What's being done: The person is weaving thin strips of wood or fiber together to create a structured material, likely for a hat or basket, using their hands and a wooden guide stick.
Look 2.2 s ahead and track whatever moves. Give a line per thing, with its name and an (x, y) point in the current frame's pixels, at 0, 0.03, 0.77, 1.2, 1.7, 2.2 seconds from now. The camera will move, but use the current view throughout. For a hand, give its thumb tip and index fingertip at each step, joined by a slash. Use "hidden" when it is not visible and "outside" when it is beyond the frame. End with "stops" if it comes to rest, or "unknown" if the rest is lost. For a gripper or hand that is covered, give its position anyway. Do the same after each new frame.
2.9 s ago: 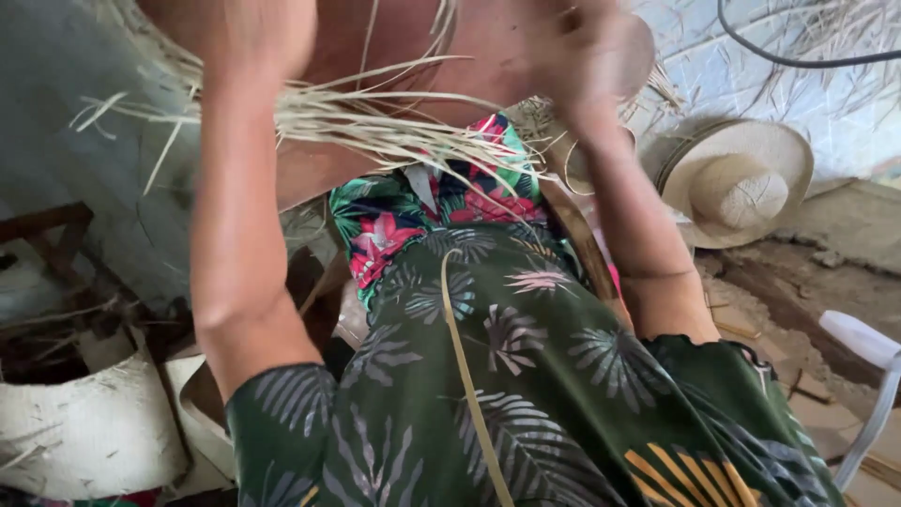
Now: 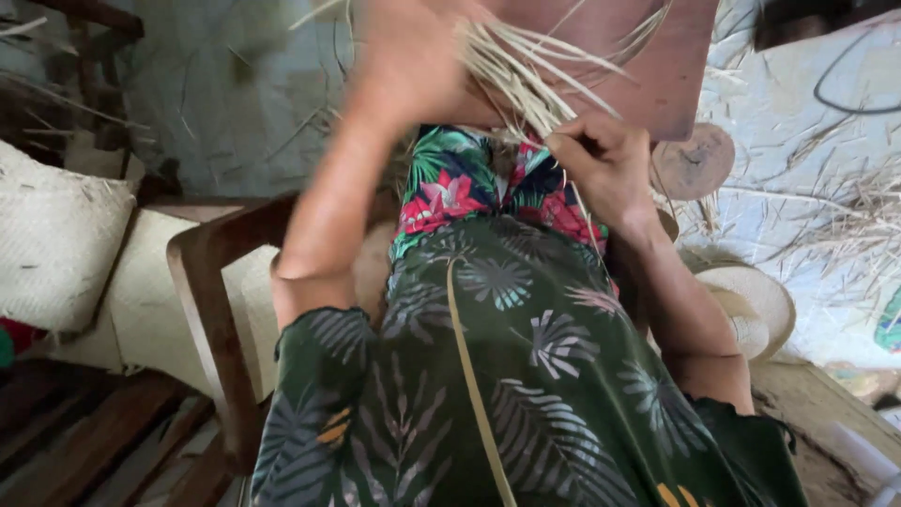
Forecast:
flat wooden stick: hidden hidden hidden hidden (416, 70) (294, 42)
single pale straw strip: (574, 190) (570, 189) (511, 174) (523, 144) (493, 123) (567, 194)
left hand: (469, 12)/(436, 49) (515, 38)/(473, 81) (452, 21)/(450, 2) (516, 165)/(506, 157) (482, 84)/(472, 83) (338, 42)/(345, 45)
right hand: (550, 141)/(553, 157) (546, 139)/(548, 153) (558, 207)/(564, 224) (520, 141)/(529, 130) (484, 118)/(487, 126) (525, 124)/(524, 141)

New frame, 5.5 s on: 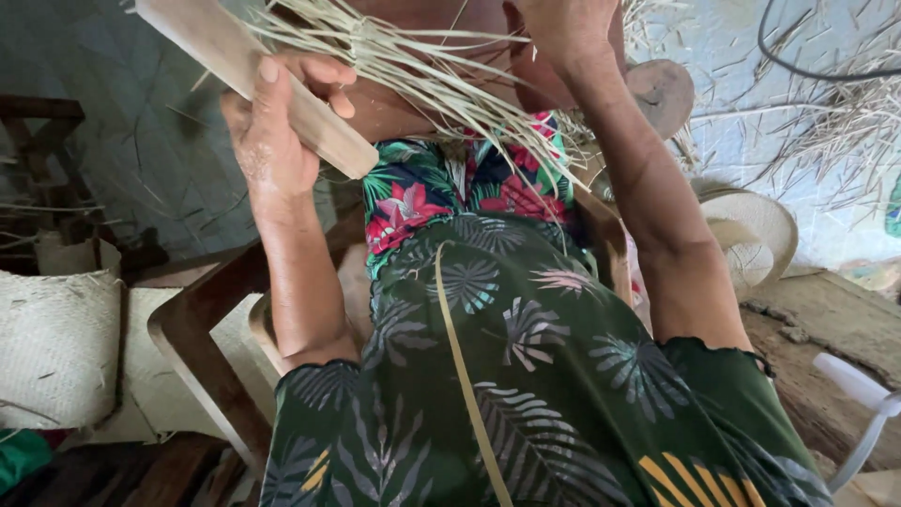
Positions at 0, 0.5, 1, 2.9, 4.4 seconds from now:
flat wooden stick: (253, 70) (355, 75) (265, 16) (231, 81) (414, 40)
left hand: (271, 67)/(329, 79) (395, 71)/(414, 62) outside (259, 70)/(296, 89) (432, 28)/(444, 68)

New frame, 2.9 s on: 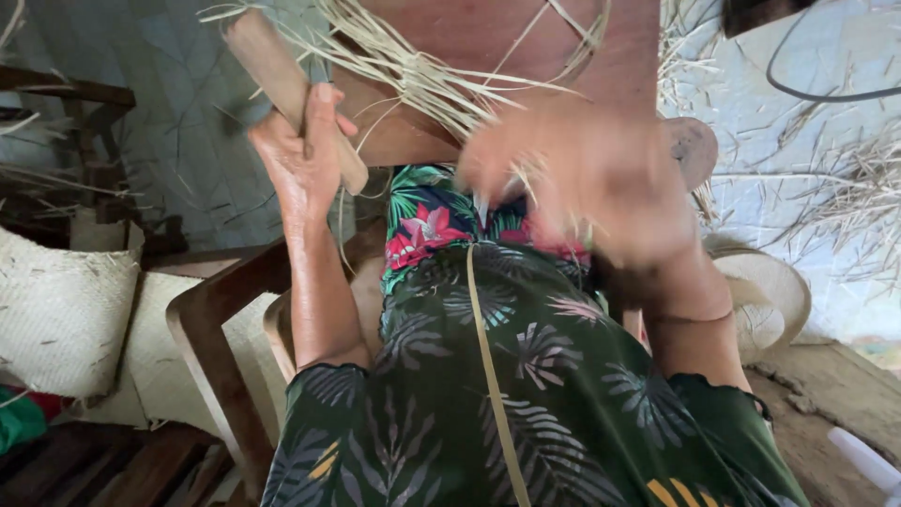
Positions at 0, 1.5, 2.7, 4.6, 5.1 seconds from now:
flat wooden stick: (293, 96) (455, 80) (461, 93) hidden hidden
single pale straw strip: hidden hidden hidden (490, 125) (590, 112)
left hand: (321, 89)/(349, 109) (482, 66)/(487, 103) (486, 80)/(490, 99) unknown
right hand: (593, 158)/(547, 127) (656, 68)/(652, 68) (604, 32)/(595, 34) (568, 204)/(553, 218) (597, 230)/(585, 243)

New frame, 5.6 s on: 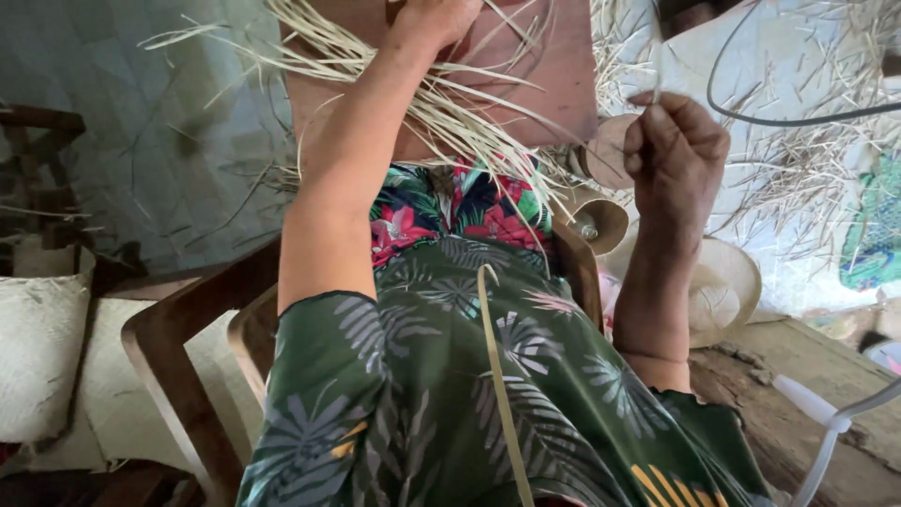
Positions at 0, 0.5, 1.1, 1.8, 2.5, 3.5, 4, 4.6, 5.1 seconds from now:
single pale straw strip: (656, 68) (470, 68) (438, 103) (396, 153) (327, 164) (383, 184) (552, 122) (563, 137) (447, 151)
right hand: (650, 107)/(632, 103) (515, 94)/(502, 113) (557, 75)/(551, 103) (438, 161)/(426, 172) (411, 142)/(419, 144) (468, 275)/(454, 277) (464, 133)/(465, 150) (460, 141)/(470, 150) (460, 134)/(451, 144)

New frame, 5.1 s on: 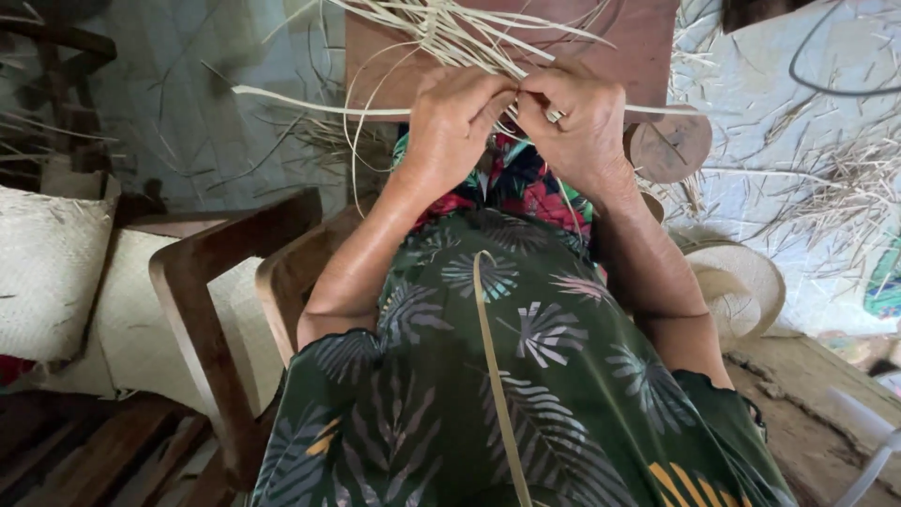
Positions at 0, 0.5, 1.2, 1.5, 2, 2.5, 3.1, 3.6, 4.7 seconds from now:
single pale straw strip: (514, 107) (504, 104) (491, 115) (470, 105) (492, 125) (431, 128) (428, 133) outside outside
left hand: (512, 94)/(512, 94) (482, 116)/(481, 132) (459, 119)/(456, 130) (442, 112)/(439, 129) (487, 129)/(469, 123) (384, 29)/(409, 38) (322, 0)/(330, 29) outside outside
right hand: (531, 90)/(519, 100) (550, 74)/(540, 98) (523, 115)/(521, 120) (564, 73)/(591, 102) (499, 116)/(496, 118) (473, 175)/(483, 182) (507, 176)/(508, 169) outside outside

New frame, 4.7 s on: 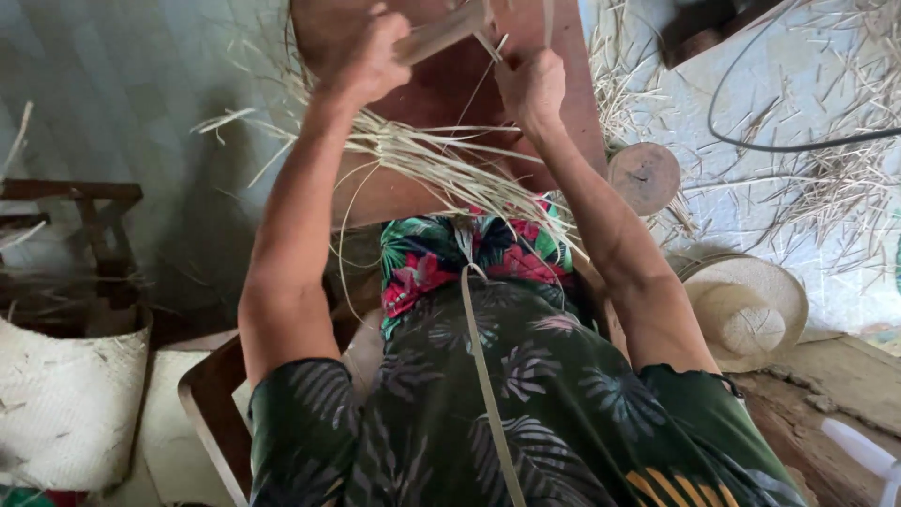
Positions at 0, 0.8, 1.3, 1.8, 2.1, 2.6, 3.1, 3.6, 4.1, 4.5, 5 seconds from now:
partly woven bundle of straw strips: (390, 144) (390, 144) (390, 144) (399, 150) (401, 149) (398, 149) (398, 140) (391, 141) (372, 146) (374, 137) (378, 134)
left hand: (400, 62)/(399, 53) (366, 248)/(368, 247) (372, 223)/(373, 200) (359, 185)/(358, 208) (374, 191)/(375, 194) (380, 162)/(371, 165) (385, 158)/(386, 157) (382, 159)/(385, 158) (381, 159)/(384, 161) (385, 156)/(385, 156) (382, 151)/(384, 151)
right hand: (513, 60)/(511, 80) (480, 380)/(493, 418) (409, 187)/(414, 108) (454, 187)/(422, 159) (459, 176)/(428, 153) (453, 177)/(429, 152) (411, 165)/(415, 166) (398, 170)/(398, 180) (383, 130)/(371, 139) (393, 153)/(381, 150) (396, 144)/(378, 149)

